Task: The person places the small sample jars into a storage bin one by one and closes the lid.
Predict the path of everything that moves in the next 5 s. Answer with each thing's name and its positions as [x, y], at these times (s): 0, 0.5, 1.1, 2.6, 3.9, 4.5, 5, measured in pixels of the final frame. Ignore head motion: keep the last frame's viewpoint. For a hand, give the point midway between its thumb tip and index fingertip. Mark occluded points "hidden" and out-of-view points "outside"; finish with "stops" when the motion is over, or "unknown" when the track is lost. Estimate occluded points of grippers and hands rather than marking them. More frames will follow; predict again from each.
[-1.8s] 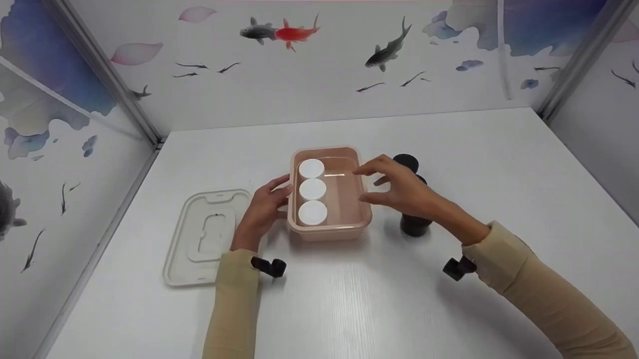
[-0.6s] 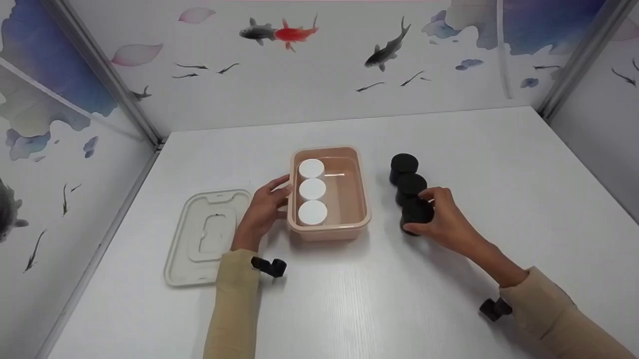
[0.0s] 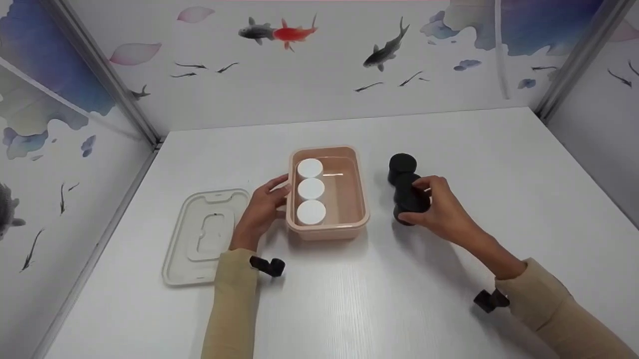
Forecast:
small black jar: [410, 204] [395, 185] [363, 162] [333, 168] stops
right hand: [412, 202] [396, 179] [362, 160] [337, 167] [344, 169] [369, 173] [401, 169]

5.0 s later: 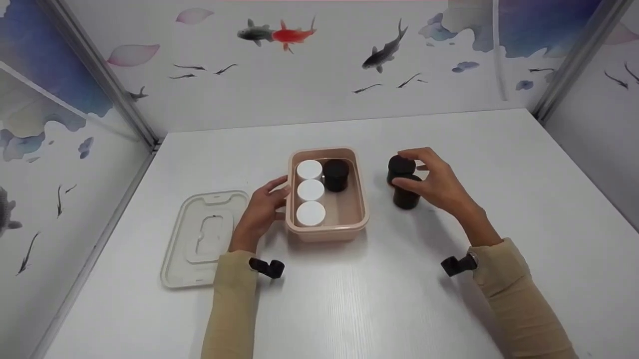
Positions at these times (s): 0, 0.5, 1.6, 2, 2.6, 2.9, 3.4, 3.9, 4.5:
small black jar: [406, 192] [407, 192] [396, 184] [387, 181] [354, 172] [342, 180] [339, 189] [337, 193] [338, 194]
right hand: [401, 170] [412, 182] [400, 181] [390, 178] [355, 171] [343, 178] [340, 187] [339, 192] [342, 180]

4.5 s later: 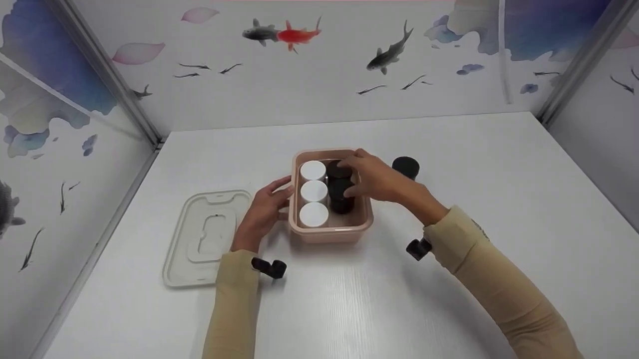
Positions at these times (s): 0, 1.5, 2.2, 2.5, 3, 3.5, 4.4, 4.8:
small black jar: [405, 169] [405, 169] [405, 170] [398, 162] [381, 159] [362, 171] [344, 200] [344, 207]
right hand: [346, 181] [409, 162] [408, 162] [401, 155] [386, 153] [367, 167] [343, 200] [345, 211]

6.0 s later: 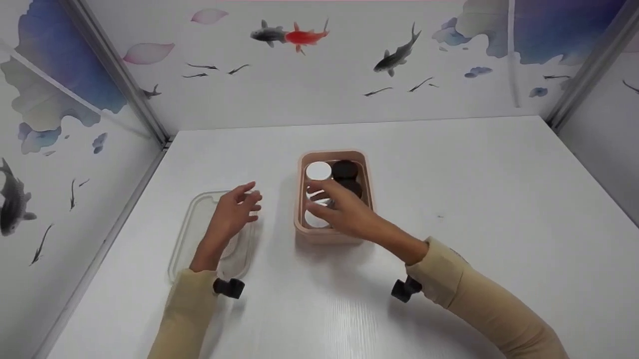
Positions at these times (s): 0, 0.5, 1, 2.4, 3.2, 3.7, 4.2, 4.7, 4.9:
white plastic bin lid: [215, 236] [215, 236] [220, 237] [233, 229] [262, 228] [273, 222] [294, 201] [319, 189] [326, 187]
left hand: [263, 190] [201, 208] [187, 228] [213, 211] [242, 211] [262, 220] [263, 197] [285, 174] [294, 169]
right hand: [310, 196] [278, 207] [267, 222] [225, 206] [255, 202] [283, 192] [323, 170] [352, 160] [361, 163]

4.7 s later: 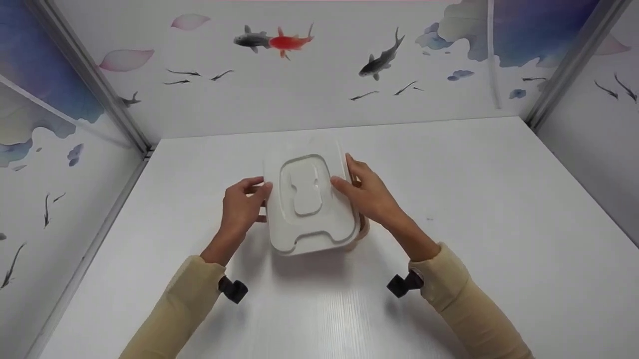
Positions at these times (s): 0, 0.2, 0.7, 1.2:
white plastic bin lid: [310, 196] [316, 194] [324, 191] [325, 198]
left hand: [274, 182] [283, 177] [294, 172] [295, 181]
right hand: [341, 166] [351, 168] [360, 172] [359, 180]

